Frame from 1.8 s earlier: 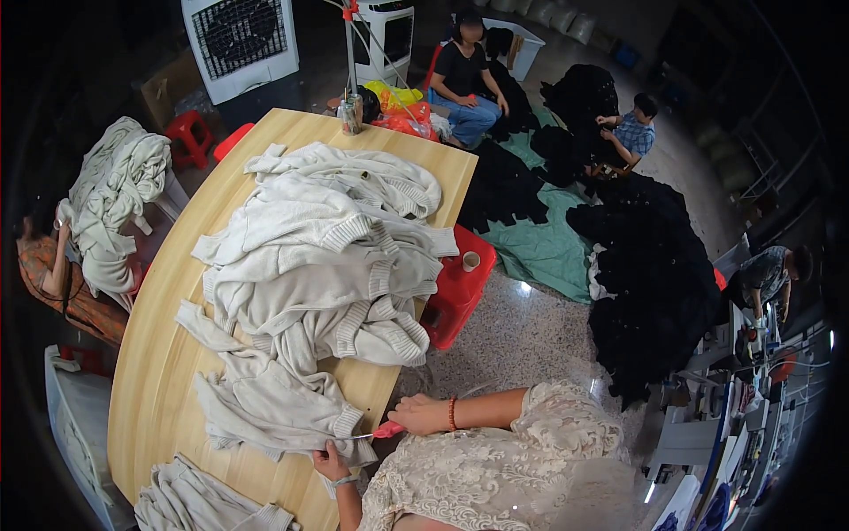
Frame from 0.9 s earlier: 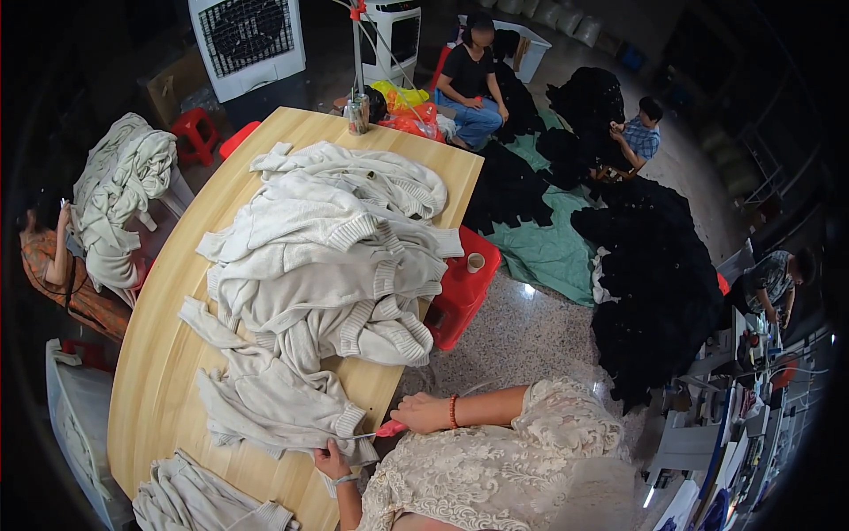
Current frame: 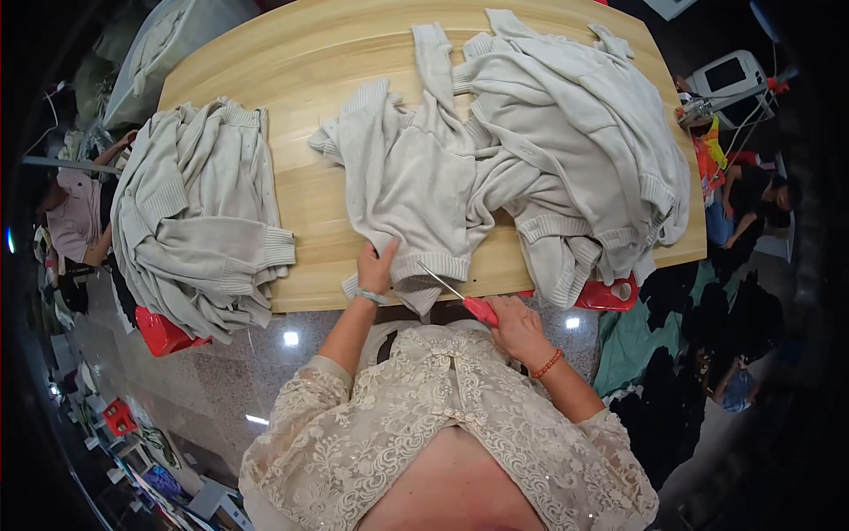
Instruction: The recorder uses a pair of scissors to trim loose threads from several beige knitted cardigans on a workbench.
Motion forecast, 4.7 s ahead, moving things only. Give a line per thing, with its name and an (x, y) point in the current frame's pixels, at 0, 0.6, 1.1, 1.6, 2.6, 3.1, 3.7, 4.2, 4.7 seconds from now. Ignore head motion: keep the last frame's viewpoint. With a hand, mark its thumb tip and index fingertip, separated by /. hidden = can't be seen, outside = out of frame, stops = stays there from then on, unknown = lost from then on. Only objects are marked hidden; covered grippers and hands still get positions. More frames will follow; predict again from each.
red-handled thread scissors: (472, 305) (433, 257) (432, 228) (403, 185) (342, 104) (468, 282) (487, 265) (477, 280) (411, 245)
beige knitted cardigan: (409, 186) (402, 173) (417, 165) (416, 157) (281, 99) (333, 165) (350, 178) (364, 199) (355, 195)
left hand: (395, 241)/(392, 235) (366, 210)/(367, 207) (387, 208)/(401, 190) (414, 265)/(406, 231) (130, 63)/(147, 21) (392, 222)/(406, 215) (413, 209)/(419, 194) (391, 214)/(392, 200) (327, 161)/(331, 142)
right hand: (495, 324)/(491, 304) (450, 282)/(456, 277) (425, 267)/(444, 240) (406, 231)/(423, 234) (337, 166)/(354, 186) (465, 304)/(474, 300) (492, 290)/(505, 283) (483, 307)/(498, 288) (420, 271)/(427, 269)

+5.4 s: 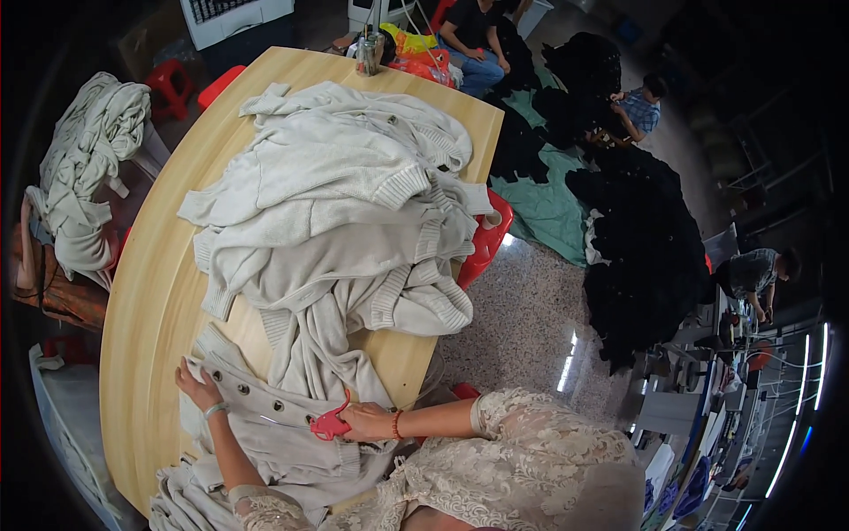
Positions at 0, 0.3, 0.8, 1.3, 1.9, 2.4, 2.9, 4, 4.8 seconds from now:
red-handled thread scissors: (324, 426) (316, 424) (362, 426) (365, 395) (291, 384) (242, 369) (280, 380) (313, 400) (348, 403)
beige knitted cardigan: (272, 435) (273, 433) (287, 436) (274, 429) (289, 430) (286, 427) (285, 425) (279, 430) (263, 426)
left hand: (198, 371)/(180, 358) (239, 384)/(219, 371) (262, 395)/(243, 377) (241, 376)/(224, 368) (234, 354)/(212, 341) (236, 358)/(215, 348) (230, 358)/(214, 348) (259, 388)/(253, 381) (292, 400)/(277, 386)
right hand: (344, 437)/(351, 426) (341, 434)/(345, 426) (388, 422)/(386, 419) (387, 387)/(369, 367) (322, 382)/(311, 372) (270, 374)/(266, 365) (305, 387)/(306, 379) (339, 402)/(339, 396) (374, 397)/(369, 391)

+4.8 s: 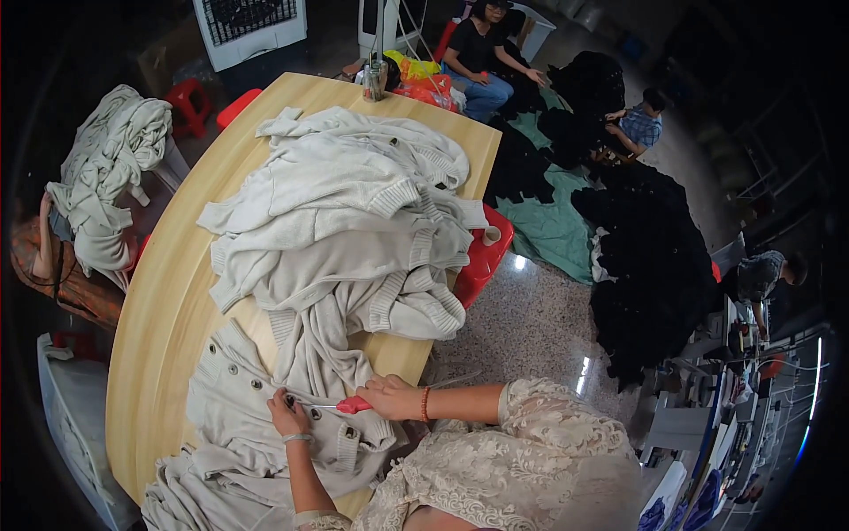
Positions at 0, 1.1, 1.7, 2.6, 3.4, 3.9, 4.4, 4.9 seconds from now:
red-handled thread scissors: (346, 405) (388, 413) (409, 423) (407, 399) (403, 392) (395, 384) (384, 382) (363, 402)
beige knitted cardigan: (265, 425) (273, 435) (274, 435) (281, 432) (270, 432) (270, 454) outside hidden
left hand: (295, 402)/(282, 388) (325, 414)/(312, 410) (355, 433)/(347, 433) (376, 435)/(348, 415) (377, 413)/(332, 410) (347, 433)/(322, 427) unknown
right hand: (371, 400)/(366, 394) (410, 406)/(406, 401) (434, 411)/(431, 407) (431, 391)/(419, 389) (427, 389)/(415, 384) (411, 382)/(403, 378) (401, 382)/(391, 377) (382, 398)/(373, 397)

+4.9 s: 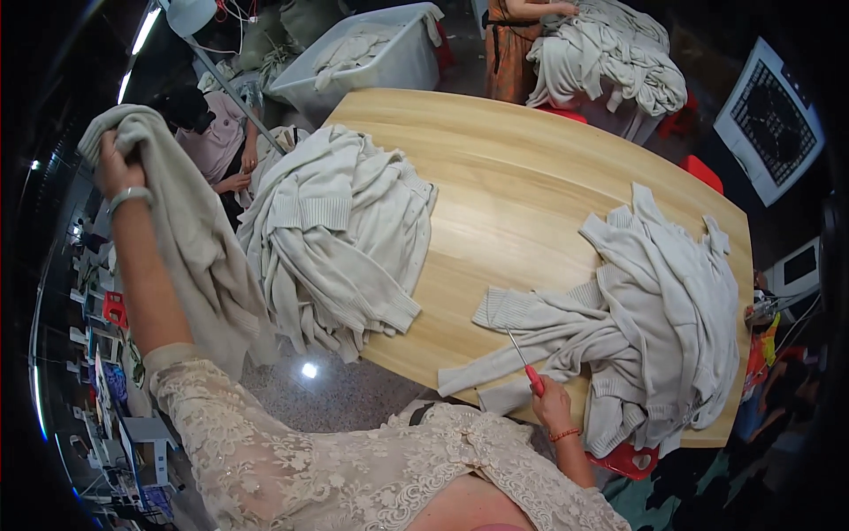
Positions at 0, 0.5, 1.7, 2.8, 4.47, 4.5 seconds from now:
red-handled thread scissors: (531, 373) (543, 366) (708, 357) (537, 368) (542, 354) (543, 352)
beige knitted cardigan: (192, 239) (354, 223) hidden (387, 207) stops
beige knitted cardigan: (657, 292) (657, 292) (689, 308) (524, 294) stops
left hand: (111, 127)/(119, 121) (352, 133)/(351, 137) (674, 225)/(684, 228) (425, 284)/(430, 284) (560, 271)/(571, 250) (560, 271)/(570, 251)
right hand: (536, 391)/(536, 382) (548, 385)/(561, 373) (695, 371)/(701, 375) (527, 385)/(537, 390) (543, 375)/(557, 363) (544, 372)/(556, 359)

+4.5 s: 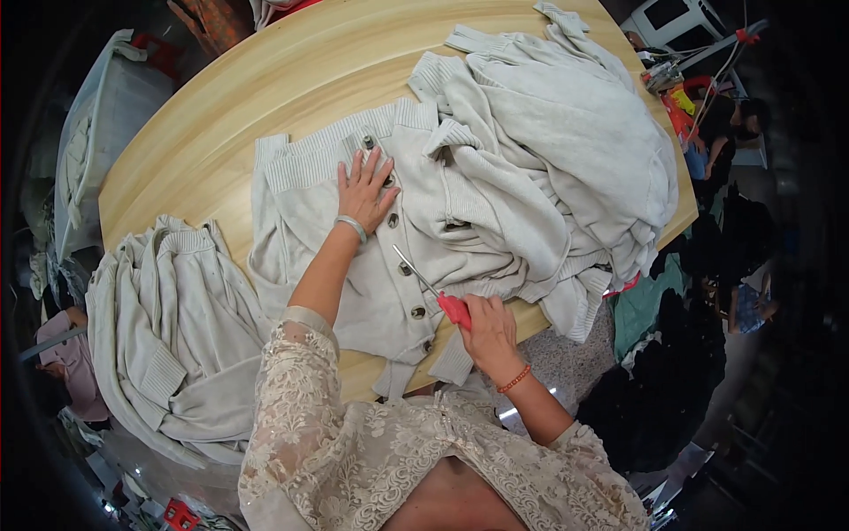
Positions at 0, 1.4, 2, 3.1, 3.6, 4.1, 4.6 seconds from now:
red-handled thread scissors: (447, 304) (445, 272) (431, 260) (447, 352) (459, 350) (470, 361) (528, 299)
beige knitted cardigan: (378, 232) (388, 228) (381, 228) (386, 225) (404, 217) (391, 220) (398, 235)
left hand: (396, 190)/(390, 159) (382, 189)/(383, 164) (393, 214)/(393, 196) (403, 294)/(402, 286) (419, 334)/(427, 321) (417, 328)/(412, 326) (414, 299)/(412, 298)
right hand: (465, 321)/(467, 301) (458, 294)/(463, 277) (441, 285)/(449, 271) (466, 368)/(468, 363) (472, 371)/(477, 359) (478, 378)/(486, 375) (519, 307)/(525, 306)

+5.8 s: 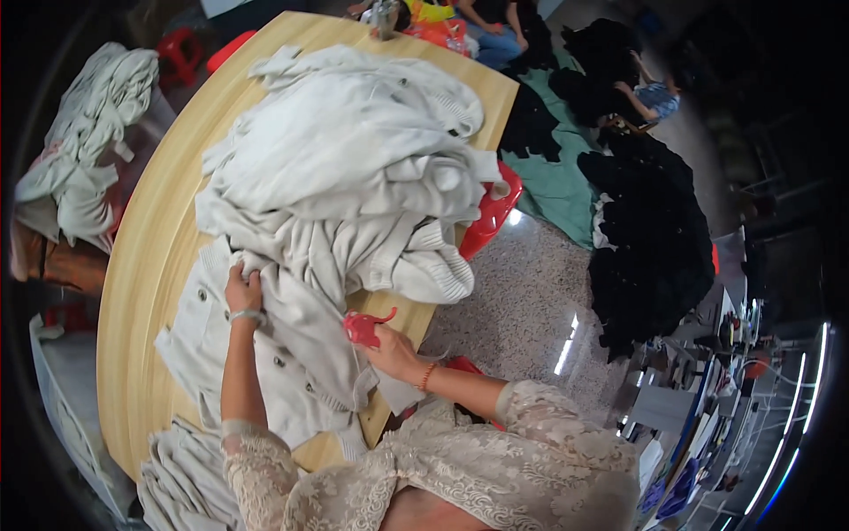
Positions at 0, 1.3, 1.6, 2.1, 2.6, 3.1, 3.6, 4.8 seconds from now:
red-handled thread scissors: (361, 328) (361, 409) (358, 388) (353, 385) (336, 405) (288, 416) (345, 416) (357, 405)
beige knitted cardigan: (279, 339) (267, 352) (252, 372) (252, 372) (267, 366) (257, 367) (260, 376) (257, 382)
left hand: (255, 270)/(244, 265) (191, 394)/(192, 389) (281, 403)/(245, 402) (328, 434)/(311, 427) (264, 414)/(262, 410) (264, 413)/(259, 409) (265, 421)/(259, 420) (325, 433)/(308, 422)
right hand: (359, 346)/(364, 332) (376, 396)/(375, 391) (382, 391)/(375, 380) (375, 388)/(365, 376) (357, 401)/(341, 396) (307, 417)/(301, 405) (363, 416)/(350, 405) (374, 401)/(359, 395)

